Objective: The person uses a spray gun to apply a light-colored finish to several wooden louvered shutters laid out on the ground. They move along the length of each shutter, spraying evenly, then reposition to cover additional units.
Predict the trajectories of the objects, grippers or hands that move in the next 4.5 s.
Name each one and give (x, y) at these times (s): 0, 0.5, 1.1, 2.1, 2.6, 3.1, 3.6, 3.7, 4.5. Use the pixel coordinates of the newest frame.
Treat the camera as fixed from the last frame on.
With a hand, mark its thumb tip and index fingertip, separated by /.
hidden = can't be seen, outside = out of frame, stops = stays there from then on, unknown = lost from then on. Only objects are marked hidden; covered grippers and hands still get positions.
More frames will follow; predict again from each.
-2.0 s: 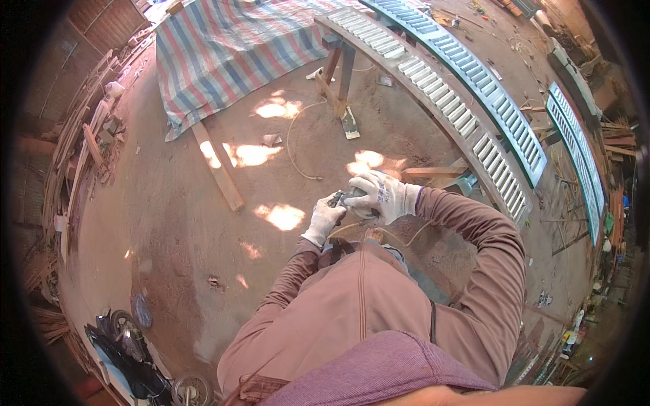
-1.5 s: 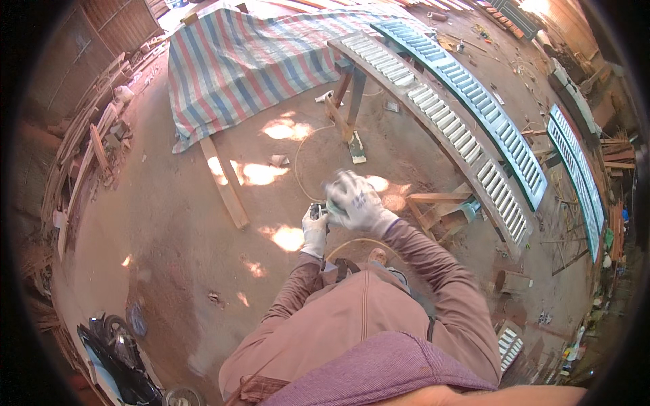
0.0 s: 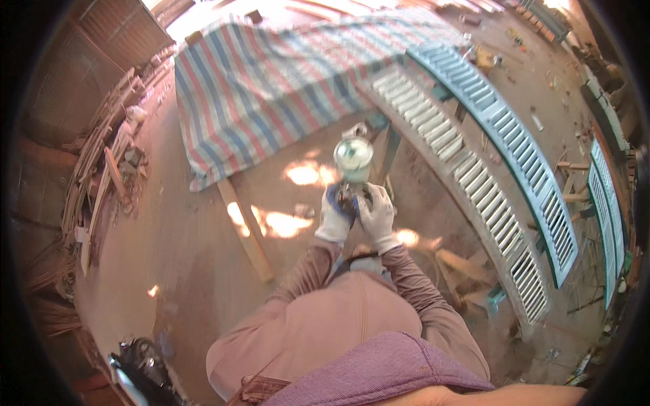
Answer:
spray gun with pale green cup: (352, 179) (368, 135) (357, 124) (447, 165) (447, 158) (437, 159) (372, 96) (381, 102) (364, 84)
yellow air hose: (390, 191) (400, 193) (375, 161) (382, 180) (386, 168) (371, 159) (425, 96) (362, 79) (357, 69)
left hand: (337, 185)/(345, 188) (342, 131)/(360, 135) (338, 117)/(355, 121) (366, 132)/(373, 134) (302, 145)/(301, 150) (307, 117)/(308, 121) (313, 124)/(312, 127) (307, 123)/(306, 127) (312, 119)/(311, 123)
right hand: (357, 198)/(366, 185) (361, 157)/(370, 154) (346, 134)/(352, 134) (424, 163)/(441, 162) (427, 157)/(439, 158) (417, 156)/(432, 161) (351, 95)/(365, 95) (358, 100)/(374, 102) (344, 85)/(360, 84)

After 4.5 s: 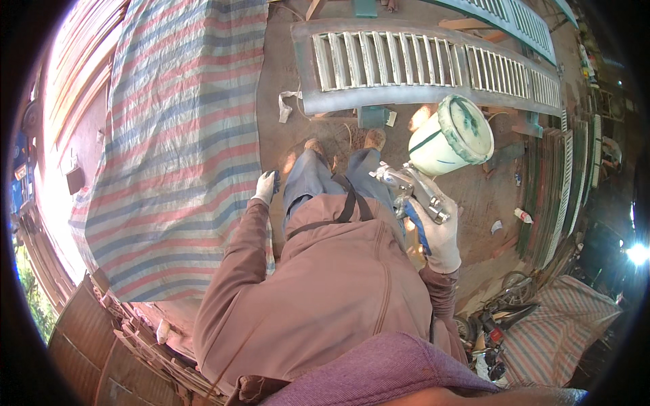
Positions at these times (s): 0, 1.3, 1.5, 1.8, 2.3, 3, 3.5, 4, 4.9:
spray gun with pale green cup: (421, 167) (552, 167) (549, 153) (552, 108) (551, 134) (526, 46) (557, 62) (502, 14) (543, 59)
yellow air hose: (348, 134) (506, 181) (523, 185) (531, 155) (541, 186) (514, 136) (520, 146) (506, 124) (515, 156)
left hand: (275, 170)/(277, 171) (322, 159)/(323, 158) (336, 162)/(337, 160) (333, 170)/(335, 170) (316, 176)/(317, 175) (304, 170)/(305, 169) (302, 170)/(304, 170) (298, 167)/(300, 165) (295, 173)/(299, 171)
right hand: (410, 200)/(413, 171) (542, 174)/(548, 163) (540, 166)/(544, 155) (542, 123)/(546, 110) (542, 151)/(545, 135) (527, 58)/(519, 55) (547, 63)/(549, 65) (501, 26)/(497, 26) (532, 63)/(537, 61)

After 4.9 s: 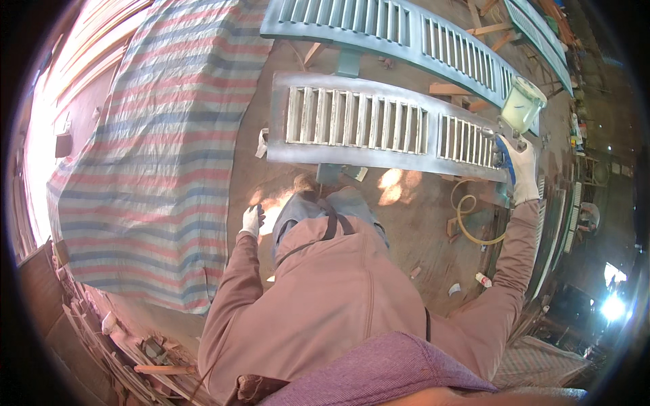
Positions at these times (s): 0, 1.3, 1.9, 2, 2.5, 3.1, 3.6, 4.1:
spray gun with pale green cup: (511, 130) (378, 63) (269, 112) (256, 106) (265, 59) (298, 35) (370, 36) (502, 114)
yellow air hose: (462, 225) (425, 196) (392, 225) (392, 216) (405, 204) (406, 197) (404, 198) (438, 209)
left hand: (255, 206)/(259, 205) (258, 204)/(260, 203) (271, 222)/(273, 221) (269, 219)/(272, 218) (272, 240)/(275, 239) (267, 228)/(269, 226) (264, 226)/(265, 226) (252, 211)/(254, 211)
right hand: (498, 133)/(505, 131) (385, 92)/(379, 71) (286, 145)/(286, 114) (269, 137)/(273, 110) (276, 90)/(278, 62) (302, 70)/(310, 51) (360, 53)/(364, 55) (488, 114)/(494, 116)

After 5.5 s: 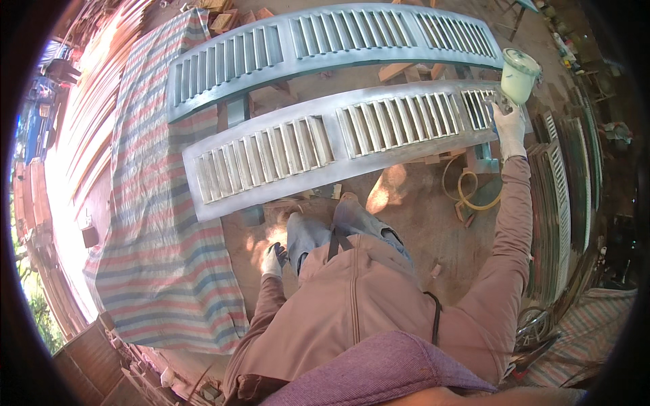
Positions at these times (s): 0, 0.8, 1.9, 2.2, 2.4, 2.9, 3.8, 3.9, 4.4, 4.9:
spray gun with pale green cup: (510, 99) (506, 93) (547, 92) (547, 92) (528, 85) (532, 82) (556, 95) (562, 100) (560, 97) (567, 126)
yellow air hose: (463, 199) (457, 184) (511, 188) (527, 168) (511, 156) (515, 165) (528, 161) (531, 160) (529, 154) (535, 178)
left hand: (274, 244)/(278, 243) (278, 236)/(284, 236) (359, 242)/(353, 238) (354, 234)/(355, 233) (335, 224)/(341, 224) (344, 226)/(348, 227) (383, 219)/(383, 221) (378, 220)/(379, 221) (371, 216)/(372, 218) (375, 216)/(377, 218)
right hand: (489, 101)/(504, 99) (492, 98)/(502, 100) (538, 94)/(545, 95) (537, 94)/(545, 93) (524, 89)/(522, 89) (529, 87)/(530, 89) (552, 98)/(550, 98) (553, 97)/(555, 99) (552, 94)/(555, 96) (563, 128)/(565, 130)

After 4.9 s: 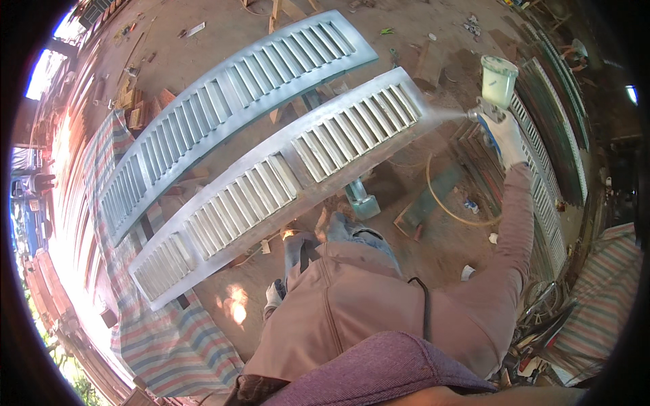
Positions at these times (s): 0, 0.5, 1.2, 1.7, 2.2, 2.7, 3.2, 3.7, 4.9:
spray gun with pale green cup: (492, 106) (477, 65) (489, 94) (499, 127) (423, 208) (439, 204) (511, 150) (446, 213) (279, 278)
yellow air hose: (443, 207) (450, 174) (459, 196) (452, 214) (385, 285) (393, 282) (452, 232) (404, 287) (311, 330)
left hand: (278, 277)/(282, 278) (280, 271)/(280, 268) (279, 254)/(281, 252) (301, 287)/(297, 285) (271, 285)/(274, 283) (278, 311)/(282, 308) (313, 293)/(316, 290) (297, 306)/(298, 302) (290, 324)/(292, 321)
right hand: (482, 113)/(491, 112) (468, 72)/(472, 72) (480, 104)/(484, 100) (487, 137)/(494, 133) (413, 228)/(412, 207) (427, 216)/(427, 202) (494, 160)/(504, 156) (435, 231)/(434, 212) (281, 292)/(277, 278)

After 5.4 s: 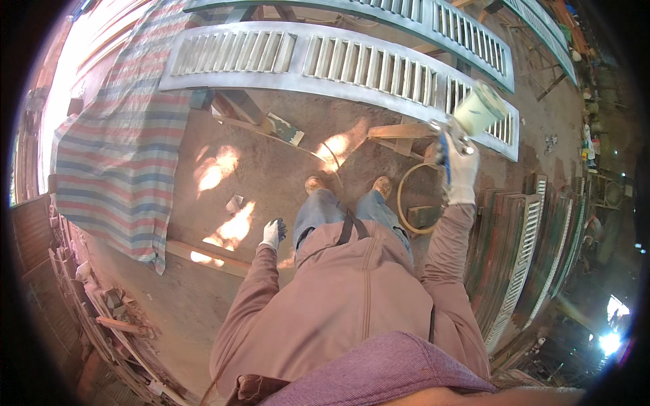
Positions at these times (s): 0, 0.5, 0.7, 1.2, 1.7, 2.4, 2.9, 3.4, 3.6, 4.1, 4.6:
spray gun with pale green cup: (460, 130) (455, 145) (462, 146) (535, 191) (420, 113) (312, 44) outside (301, 12) outside (275, 15) outside
yellow air hose: (399, 203) (393, 209) (397, 205) (444, 226) (370, 221) (264, 208) (300, 172) (336, 126) (333, 110) (306, 130) (288, 128)
left hand: (277, 219)/(280, 218) (292, 200)/(294, 198) (368, 196)/(368, 182) (408, 242)/(424, 210) (355, 210)/(355, 202) (231, 192)/(225, 191) (273, 179)/(269, 177) (302, 134)/(297, 138) (297, 129)/(291, 132) (272, 133)/(273, 134) (263, 144)/(263, 145)
right hand: (448, 133)/(448, 130) (442, 153)/(445, 139) (450, 155)/(451, 144) (522, 185)/(527, 175) (403, 125)/(407, 108) (295, 69)/(307, 52) (313, 17)/(315, 2) (305, 29)/(301, 20) (313, 3)/outside (277, 36)/(272, 27) (276, 4)/outside

